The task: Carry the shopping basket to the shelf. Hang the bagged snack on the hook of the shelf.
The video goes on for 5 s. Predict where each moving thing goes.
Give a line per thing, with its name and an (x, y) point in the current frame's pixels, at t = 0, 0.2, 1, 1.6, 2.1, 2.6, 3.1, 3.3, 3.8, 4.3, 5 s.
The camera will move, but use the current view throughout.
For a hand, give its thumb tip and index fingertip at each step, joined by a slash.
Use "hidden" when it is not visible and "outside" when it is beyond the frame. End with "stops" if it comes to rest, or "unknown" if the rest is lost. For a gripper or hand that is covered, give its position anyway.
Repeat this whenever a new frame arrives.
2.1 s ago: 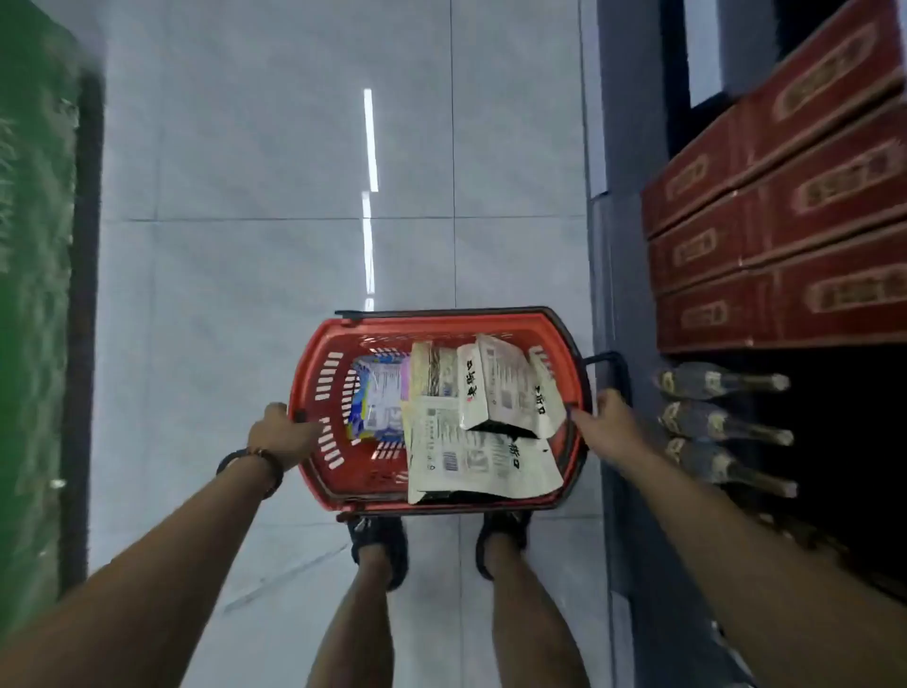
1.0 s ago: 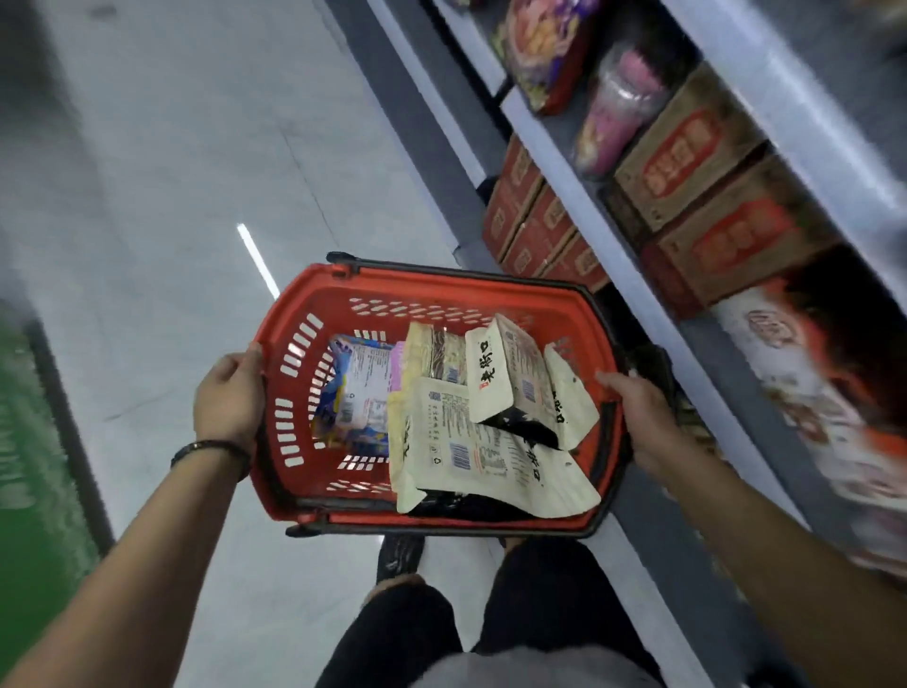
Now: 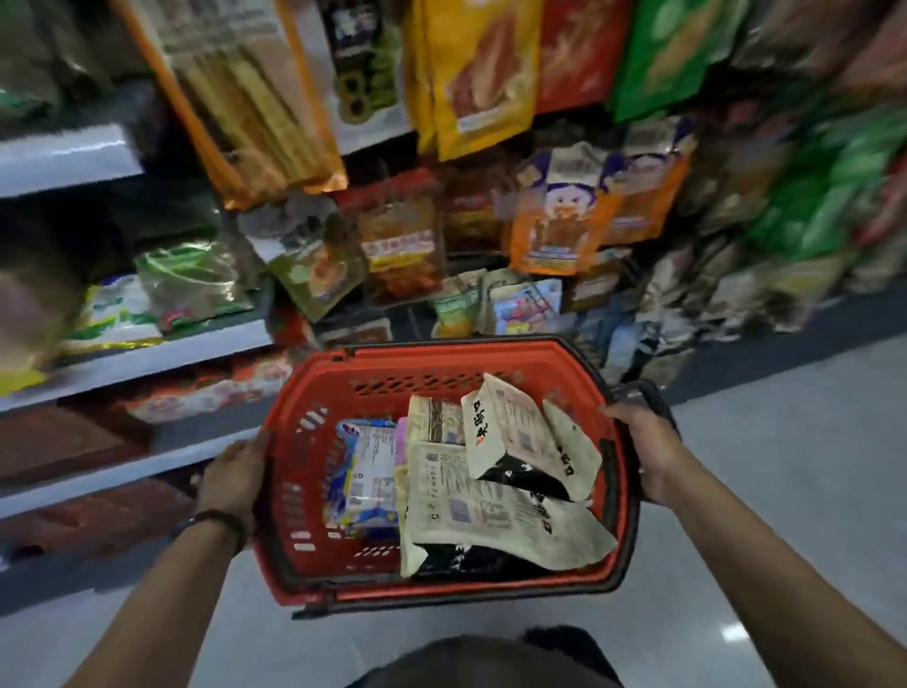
red shopping basket: (446, 472) (594, 447) outside outside outside outside outside outside outside outside outside
white illustrated snack bag: (522, 437) (680, 434) outside outside outside outside outside outside outside outside outside
white illustrated snack bag: (496, 518) (642, 498) outside outside outside outside outside outside outside outside outside
cream sunflower seed bag with clear window: (435, 420) (578, 397) outside outside outside outside outside outside outside outside outside
left hand: (262, 432)/(278, 449) (435, 364)/(423, 386) outside/(889, 276) outside outside outside outside outside unknown
right hand: (599, 414)/(586, 415) (771, 423)/(759, 426) outside outside outside outside outside outside unknown

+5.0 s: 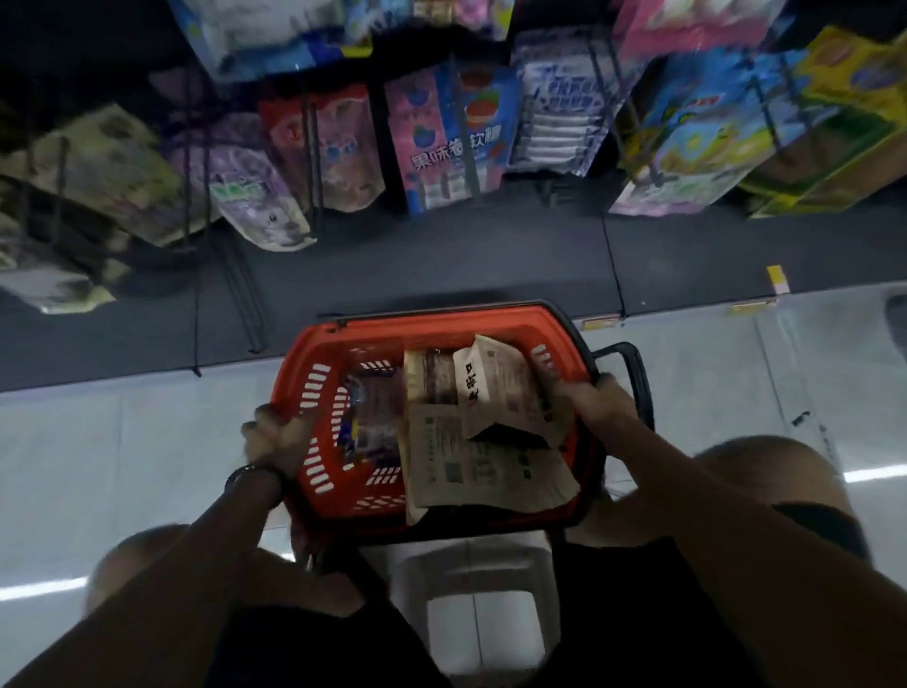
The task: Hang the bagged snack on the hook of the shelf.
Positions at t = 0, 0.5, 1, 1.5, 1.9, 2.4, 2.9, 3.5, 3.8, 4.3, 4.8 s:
white illustrated snack bag: (507, 392) (514, 419) (518, 393) (522, 379) (501, 392) (483, 363) (413, 299) hidden hidden hidden hidden
white illustrated snack bag: (482, 468) (493, 485) (493, 485) (493, 485) (493, 485) (493, 485) (493, 485) hidden hidden hidden hidden
left hand: (318, 406)/(284, 411) (443, 476)/(431, 452) (505, 383)/(475, 384) (523, 382)/(499, 373) (472, 396)/(463, 399) (445, 425)/(428, 395) (178, 355)/(95, 206) unknown
right hand: (554, 386)/(582, 387) (526, 459)/(545, 437) (561, 435)/(552, 432) (536, 434)/(524, 412) (524, 427)/(543, 424) (549, 347)/(536, 354) (575, 71)/(503, 163) unknown

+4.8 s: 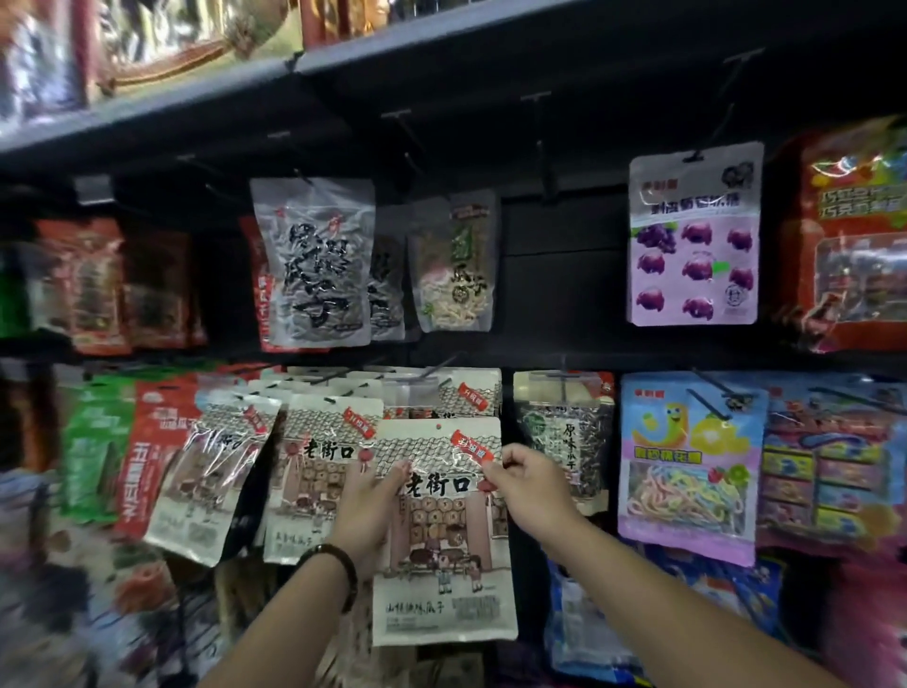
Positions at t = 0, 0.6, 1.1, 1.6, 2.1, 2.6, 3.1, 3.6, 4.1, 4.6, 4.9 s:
white illustrated snack bag: (444, 528) (424, 490) (420, 496) (423, 486) (419, 488) (425, 486) (430, 470) (440, 468) stops
left hand: (406, 450)/(378, 452) (383, 418)/(381, 430) (378, 427)/(382, 438) (380, 417)/(389, 435) (389, 398)/(359, 419) (389, 396)/(362, 411) (455, 471)/(406, 426) (484, 495)/(449, 447) outside outside outside
right hand: (485, 463)/(495, 482) (465, 420)/(476, 445) (462, 424)/(470, 445) (473, 419)/(476, 437) (430, 388)/(440, 405) (419, 393)/(447, 402) (433, 388)/(447, 395) (464, 417)/(492, 398) outside outside outside

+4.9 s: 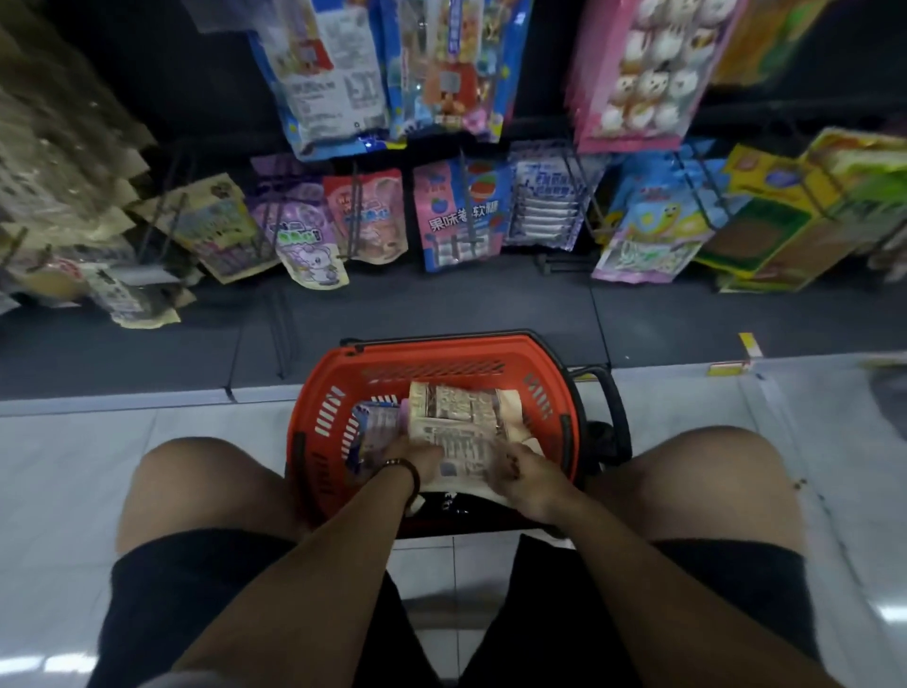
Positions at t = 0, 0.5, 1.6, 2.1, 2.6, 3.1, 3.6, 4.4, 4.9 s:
white illustrated snack bag: (465, 457) (461, 442) (430, 322) (218, 183) outside outside outside outside outside
left hand: (442, 451)/(430, 441) (418, 442)/(406, 429) (401, 312)/(413, 308) (82, 38)/(161, 79) outside unknown
right hand: (489, 469)/(493, 440) (520, 436)/(557, 428) (430, 249)/(414, 285) (256, 18)/(276, 75) outside outside unknown

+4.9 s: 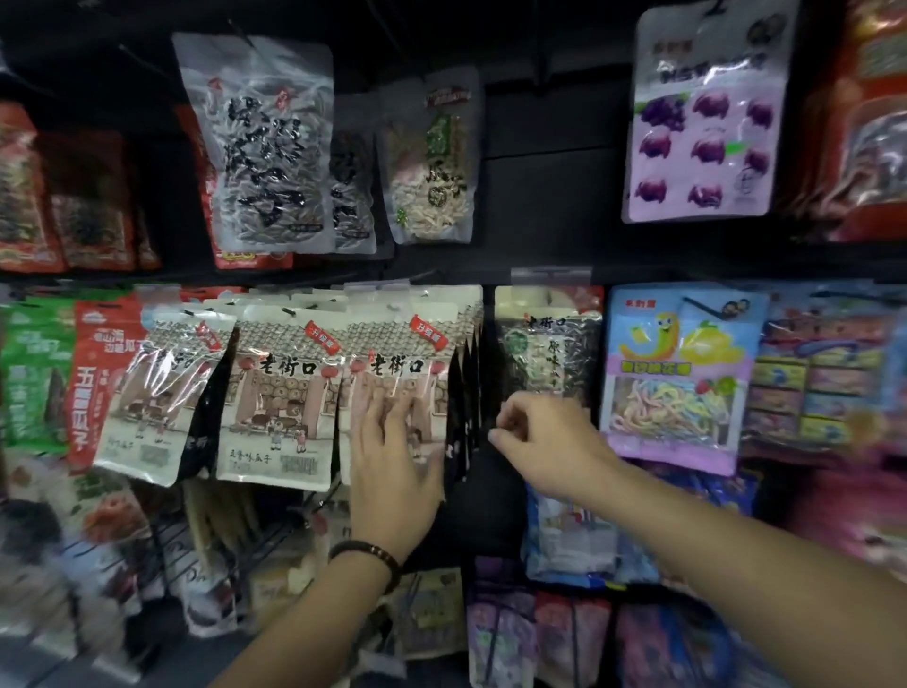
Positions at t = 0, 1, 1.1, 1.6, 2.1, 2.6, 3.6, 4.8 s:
white illustrated snack bag: (400, 390) hidden hidden hidden (381, 396) stops
cream sunflower seed bag with clear window: hidden outside outside outside outside outside (645, 583) (558, 402)
left hand: (444, 446)/(409, 395) outside outside outside outside outside (614, 572)/(518, 461) (549, 417)/(509, 310)
right hand: (489, 431)/(502, 437) outside outside outside outside outside (624, 557)/(660, 453) (557, 431)/(611, 304)

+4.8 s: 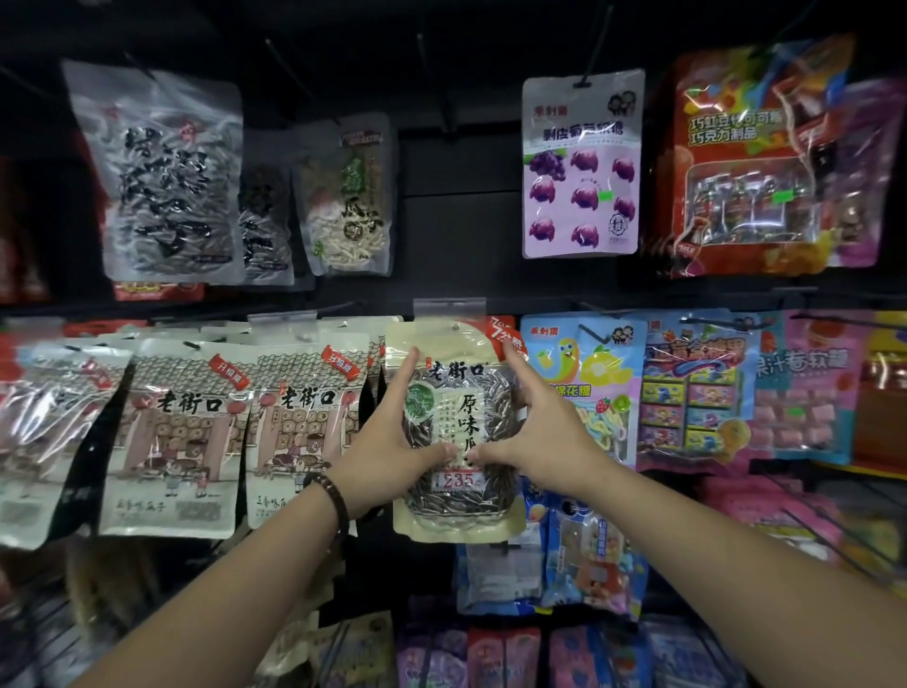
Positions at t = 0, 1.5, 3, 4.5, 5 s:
cream sunflower seed bag with clear window: (456, 428) (506, 517) stops
cream sunflower seed bag with clear window: outside outside outside outside (494, 528)
left hand: (457, 444)/(417, 342) outside outside outside (458, 510)/(427, 440)
right hand: (465, 457)/(510, 335) outside outside outside/(655, 637) (513, 555)/(550, 430)

